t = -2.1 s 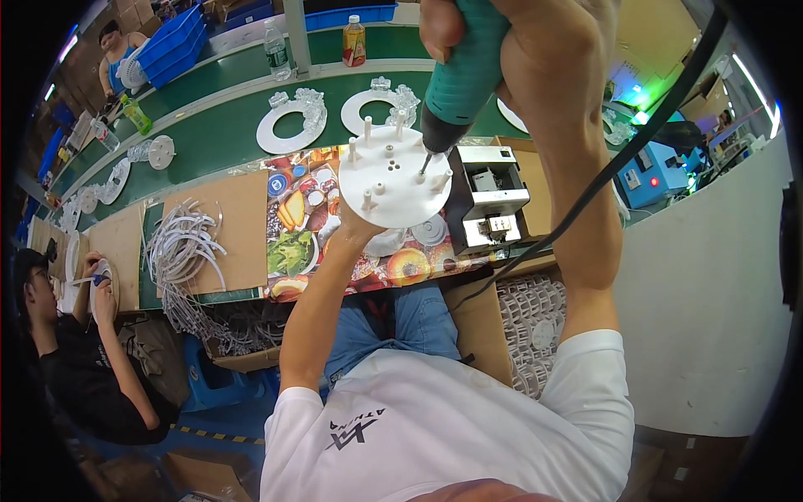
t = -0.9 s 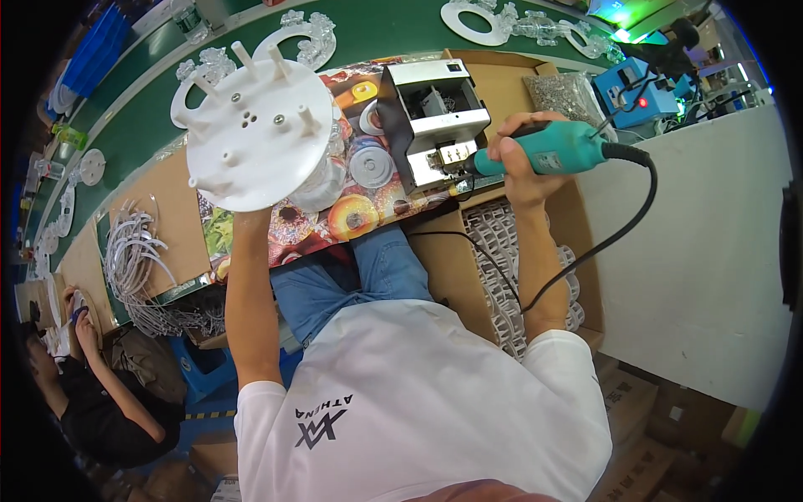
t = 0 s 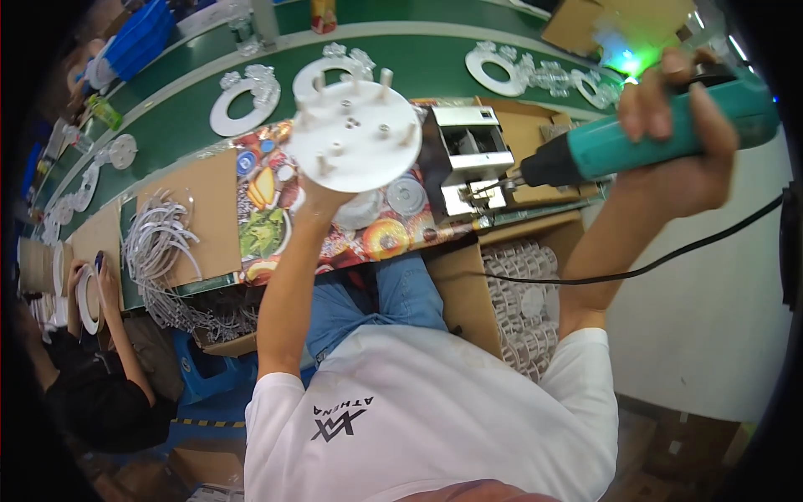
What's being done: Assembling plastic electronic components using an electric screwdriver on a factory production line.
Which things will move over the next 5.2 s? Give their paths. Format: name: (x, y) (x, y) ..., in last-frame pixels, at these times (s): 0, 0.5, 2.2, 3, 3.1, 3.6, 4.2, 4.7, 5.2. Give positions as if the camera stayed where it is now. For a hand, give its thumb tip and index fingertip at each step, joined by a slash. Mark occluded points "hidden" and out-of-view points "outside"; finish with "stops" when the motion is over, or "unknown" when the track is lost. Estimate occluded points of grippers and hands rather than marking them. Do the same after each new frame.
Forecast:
teal electric screwdriver: (634, 138) outside (565, 181) (475, 180) (471, 197) (496, 243) (490, 235) (474, 224) (439, 159)
clear plastic body with attached white pegged base: (356, 139) (370, 140) (294, 96) (153, 117) (152, 127) (159, 128) (164, 133) (163, 121) (149, 122)
left hand: (377, 169)/(317, 113) (389, 161)/(356, 109) (296, 79)/(268, 40) (175, 88)/(174, 85) (168, 101)/(167, 95) (175, 102)/(172, 93) (180, 108)/(173, 105) (181, 106)/(174, 97) (160, 133)/(155, 118)

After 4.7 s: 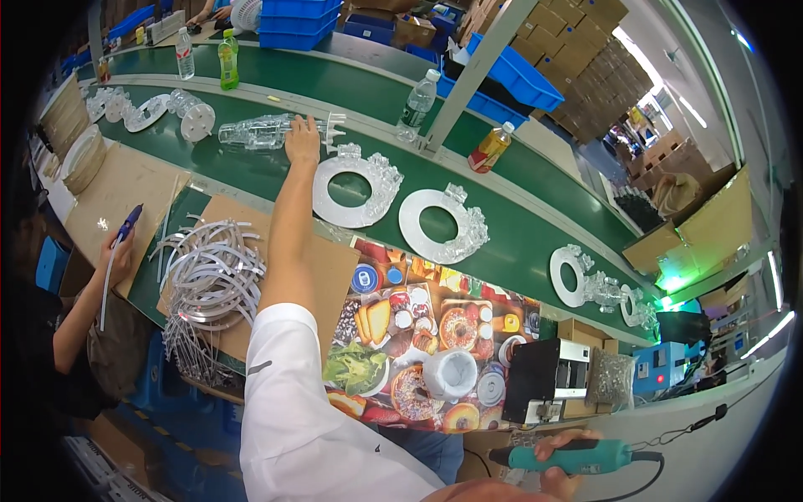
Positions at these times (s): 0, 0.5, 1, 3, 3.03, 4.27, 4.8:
teal electric screwdriver: (565, 457) (573, 408) (550, 338) (581, 320) stops
clear plastic rocket-shaped body: (605, 292) (605, 292) (605, 292) (623, 308) (623, 311) (569, 462) (522, 475)
left hand: (308, 135)/(306, 118) (276, 150)/(280, 128) (436, 363)/(452, 321) (477, 413)/(465, 397) (478, 412)/(466, 397) (522, 365)/(519, 347) (506, 472)/(520, 431)
right hand: (548, 472)/(586, 428) (540, 419)/(571, 374) (548, 383)/(563, 346) (580, 250)/(593, 237) (582, 257)/(596, 244) (481, 437)/(501, 417) (451, 495)/(474, 468)

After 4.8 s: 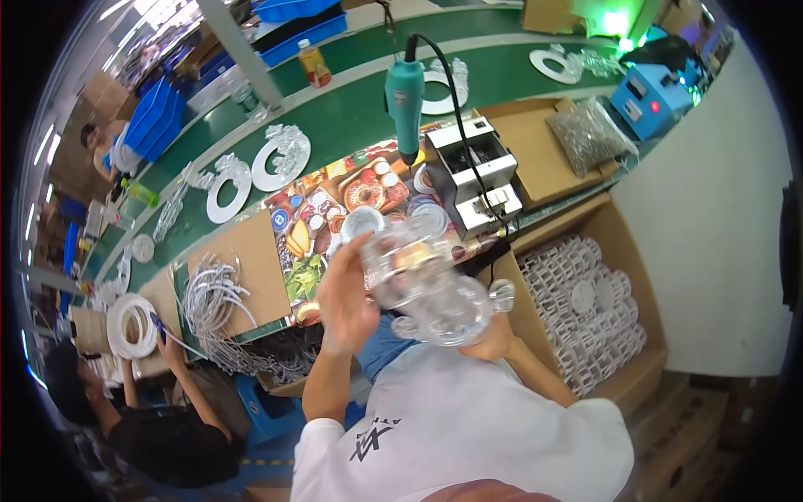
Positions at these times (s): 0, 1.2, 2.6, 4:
clear plastic rocket-shaped body: (427, 282) (420, 326) (473, 293) (534, 292)
white pegged plastic disc: (583, 296) (583, 296) (578, 297) (582, 268)
left hand: (383, 284)/(359, 235) (326, 353)/(321, 321) (412, 322)/(391, 303) (552, 297)/(544, 284)
right hand: (455, 347)/(451, 305) (419, 371)/(403, 344) (574, 305)/(575, 309) (601, 276)/(596, 274)

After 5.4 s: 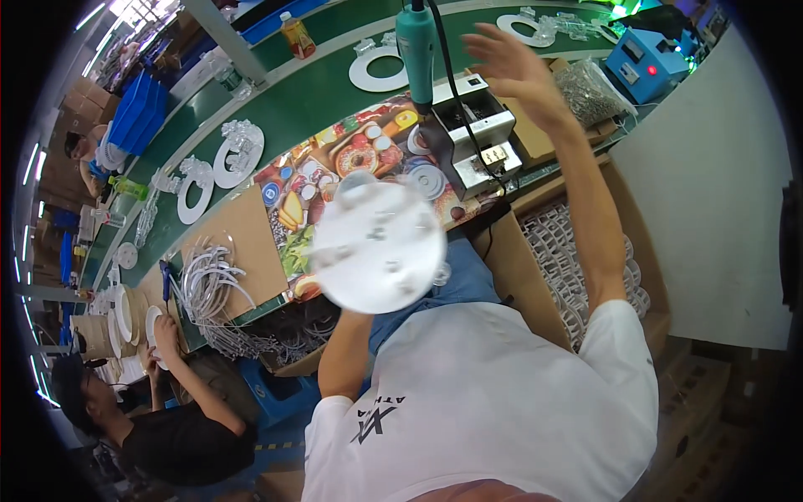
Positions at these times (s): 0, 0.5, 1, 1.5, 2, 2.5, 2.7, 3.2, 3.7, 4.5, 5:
teal electric screwdriver: (417, 53) (418, 107) (569, 128) (553, 130) (533, 131) outside outside (229, 11) (194, 52) (573, 121) (541, 130)
clear plastic rocket-shaped body: (376, 201) (307, 239) (336, 162) (360, 174) (371, 186) (374, 207) hidden hidden hidden (358, 202) (376, 201)
white pegged plastic disc: (376, 246) (225, 249) (259, 144) (306, 153) (318, 169) (356, 151) (373, 151) (379, 147) (378, 150) (339, 145) (330, 158)
left hand: (324, 236)/(354, 192) (278, 211)/(271, 208) (301, 134)/(288, 98) (334, 143)/(309, 126) (285, 205)/(241, 168) (320, 171)/(339, 121) (321, 155)/(351, 118) (331, 146)/(359, 115) (327, 137)/(361, 115) (379, 156)/(343, 114) (383, 175)/(337, 132)
right hand: (495, 87)/(481, 33) (394, 133)/(391, 103) (531, 126)/(562, 89) (517, 129)/(546, 97) (505, 137)/(528, 104) unknown

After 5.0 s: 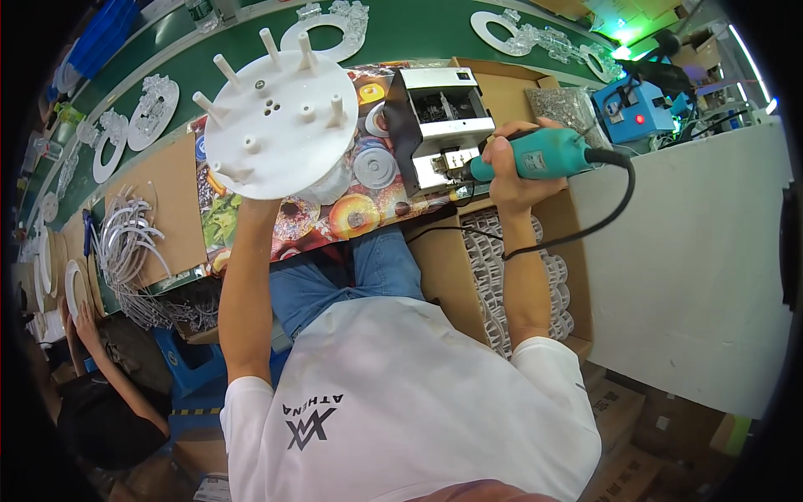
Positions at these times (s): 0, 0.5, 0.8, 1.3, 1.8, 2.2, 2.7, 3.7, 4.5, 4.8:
teal electric screwdriver: (533, 156) (581, 155) (706, 105) outside outside outside (725, 112) (547, 150) hidden hidden
clear plastic rocket-shaped body: (321, 186) (220, 236) hidden hidden hidden hidden (156, 393) (328, 171) hidden hidden
white pegged plastic disc: (280, 124) (124, 215) (38, 328) (152, 236) (231, 183) (251, 131) (64, 276) (300, 99) (108, 253) (222, 173)
left hand: (335, 154)/(296, 94) (342, 136)/(286, 74) (359, 140)/(317, 63) (322, 115)/(331, 75) (306, 115)/(327, 81) (283, 82)/(339, 64) (335, 137)/(324, 69) (313, 129)/(304, 83) (324, 119)/(324, 74) (326, 115)/(323, 79)
right hand: (498, 140)/(542, 116) (547, 124)/(601, 86) unknown

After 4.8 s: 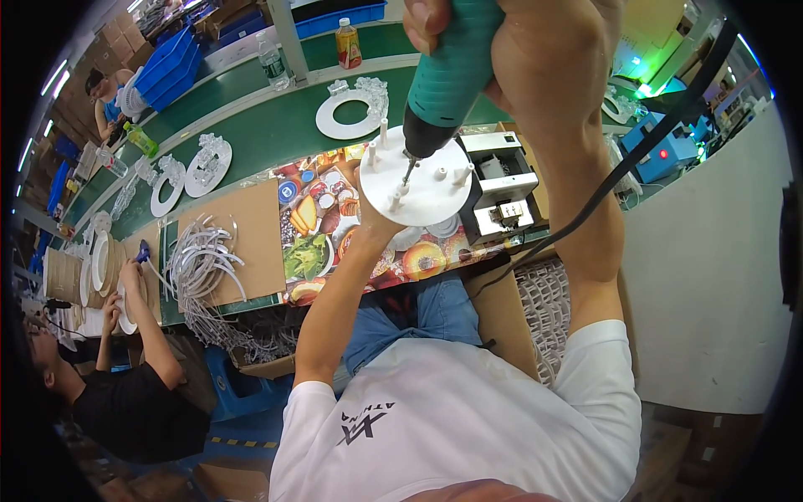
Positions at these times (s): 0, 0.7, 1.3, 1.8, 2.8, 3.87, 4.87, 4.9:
teal electric screwdriver: (452, 69) (423, 91) (593, 219) (557, 216) (543, 228) (472, 142) (483, 142) (483, 142)
clear plastic rocket-shaped body: hidden hidden (306, 142) (253, 72) (231, 123) (241, 132) stops
white pegged plastic disc: (415, 176) (417, 175) (283, 86) (269, 63) (279, 117) stops
left hand: (409, 172)/(402, 143) (429, 196)/(393, 144) (308, 88)/(275, 58) (273, 73)/(266, 53) (262, 126)/(260, 106) (405, 240)/(396, 210) (398, 234)/(388, 204) (397, 233)/(388, 204)
right hand: outside outside (575, 215)/(621, 163) (526, 215)/(563, 172) (513, 219)/(554, 185) (435, 161)/(456, 131) (494, 190)/(508, 163) (498, 205)/(512, 183)

